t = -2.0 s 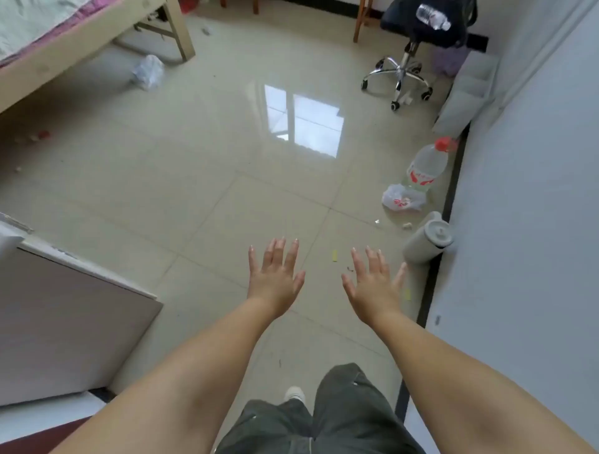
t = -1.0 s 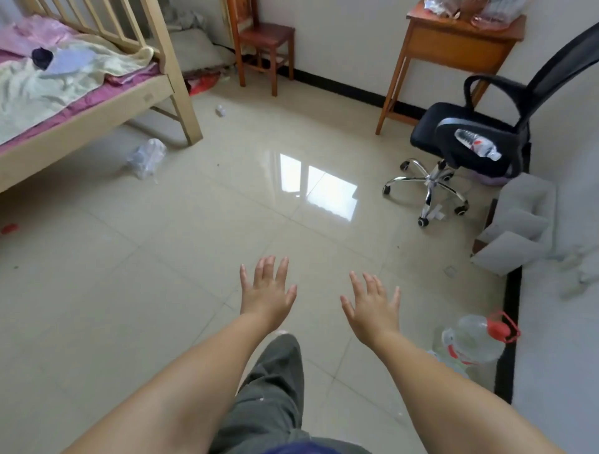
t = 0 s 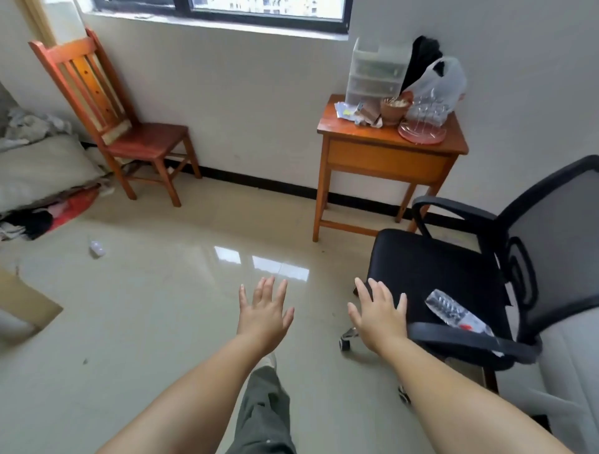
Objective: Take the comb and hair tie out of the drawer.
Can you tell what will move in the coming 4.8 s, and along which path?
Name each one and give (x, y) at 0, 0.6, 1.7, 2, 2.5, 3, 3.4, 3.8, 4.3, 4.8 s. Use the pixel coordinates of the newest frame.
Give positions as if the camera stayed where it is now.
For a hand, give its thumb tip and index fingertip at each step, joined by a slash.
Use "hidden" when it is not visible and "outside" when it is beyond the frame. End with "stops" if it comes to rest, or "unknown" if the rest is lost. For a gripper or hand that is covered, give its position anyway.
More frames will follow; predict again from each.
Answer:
translucent plastic drawer: (378, 69) (378, 69) (378, 75) (377, 80) (376, 85) (376, 85) (376, 85) (376, 85) (376, 85) hidden
teal wide-tooth comb: hidden hidden (367, 28) (367, 28) (367, 28) (367, 60) (368, 58) (374, 49) (352, 48) (228, 122)
teal tail comb: hidden hidden hidden (373, 66) (373, 66) (367, 78) (358, 74) (348, 70) (334, 63) (207, 147)
beige hair tie with yellow charm: hidden hidden (358, 42) (358, 42) (358, 42) (358, 42) (359, 47) (360, 38) (339, 32) (220, 134)
left hand: (290, 304)/(281, 275) (325, 137)/(322, 125) (357, 53)/(358, 57) (355, 53)/(359, 54) (358, 66)/(360, 67) (354, 81)/(359, 81) (354, 86)/(357, 83) (357, 73)/(359, 78) (323, 77)/(328, 72) (210, 166)/(213, 158)
right hand: (352, 302)/(358, 277) (360, 145)/(369, 137) (374, 82)/(374, 78) (371, 91)/(371, 87) (370, 85)/(365, 86) (373, 90)/(383, 83) (375, 88)/(380, 86) (386, 79)/(387, 81) (356, 78)/(358, 80) (241, 146)/(242, 147)

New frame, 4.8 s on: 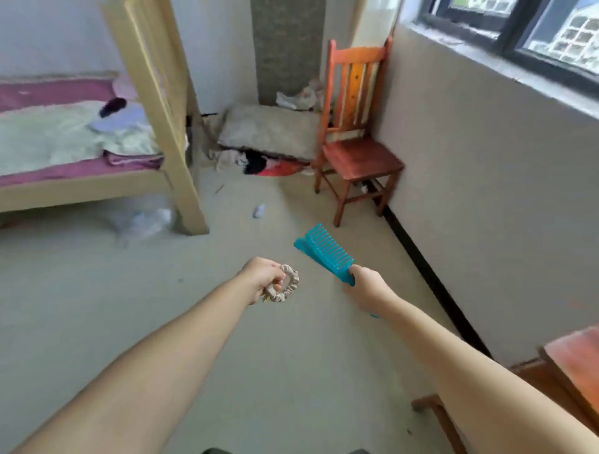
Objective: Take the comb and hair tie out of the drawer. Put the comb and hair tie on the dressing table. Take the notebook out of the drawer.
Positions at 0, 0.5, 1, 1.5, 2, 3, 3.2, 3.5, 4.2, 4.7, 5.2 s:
teal wide-tooth comb: (335, 257) outside outside outside outside outside outside outside outside outside hidden
teal tail comb: (308, 249) outside outside outside outside outside outside outside outside outside hidden
beige hair tie with yellow charm: (282, 283) outside outside outside outside outside outside outside outside hidden hidden
left hand: (280, 279)/(286, 276) outside outside outside outside outside outside outside outside outside outside
right hand: (345, 284)/(350, 284) outside outside outside outside outside outside outside outside outside outside

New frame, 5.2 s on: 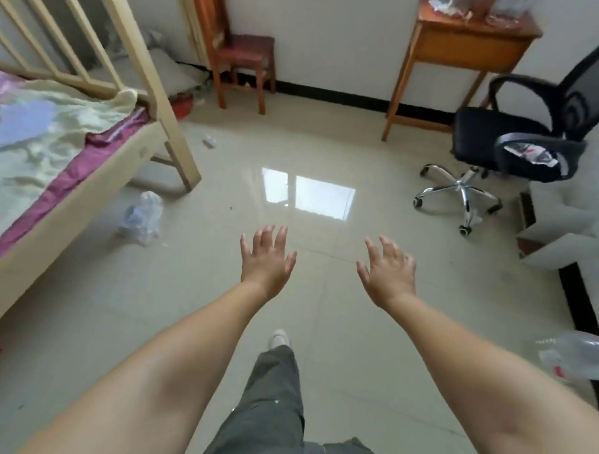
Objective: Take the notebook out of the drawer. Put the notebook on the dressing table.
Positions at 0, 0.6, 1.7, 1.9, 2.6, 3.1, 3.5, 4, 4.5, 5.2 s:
green cartoon notebook: hidden outside outside outside outside outside outside outside outside (349, 56)
left hand: (291, 251)/(280, 226) (413, 110)/(410, 98) outside outside outside outside outside outside outside (362, 47)/(358, 48)
right hand: (360, 261)/(368, 239) (451, 129)/(461, 121) outside outside outside outside outside outside outside (352, 37)/(351, 43)

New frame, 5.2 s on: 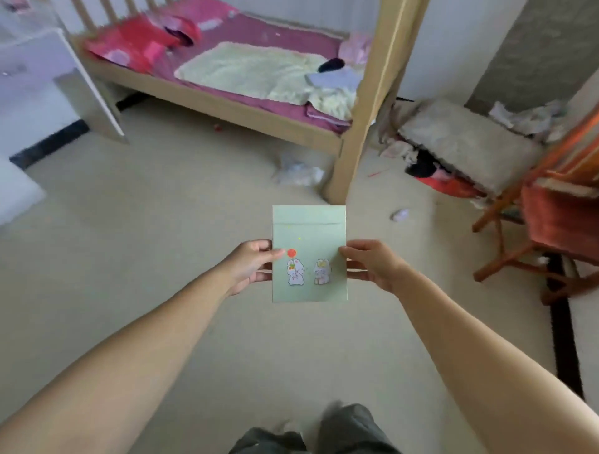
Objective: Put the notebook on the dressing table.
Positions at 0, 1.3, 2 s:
green cartoon notebook: (309, 253) outside outside
left hand: (284, 251)/(290, 249) outside outside
right hand: (341, 251)/(333, 252) outside outside

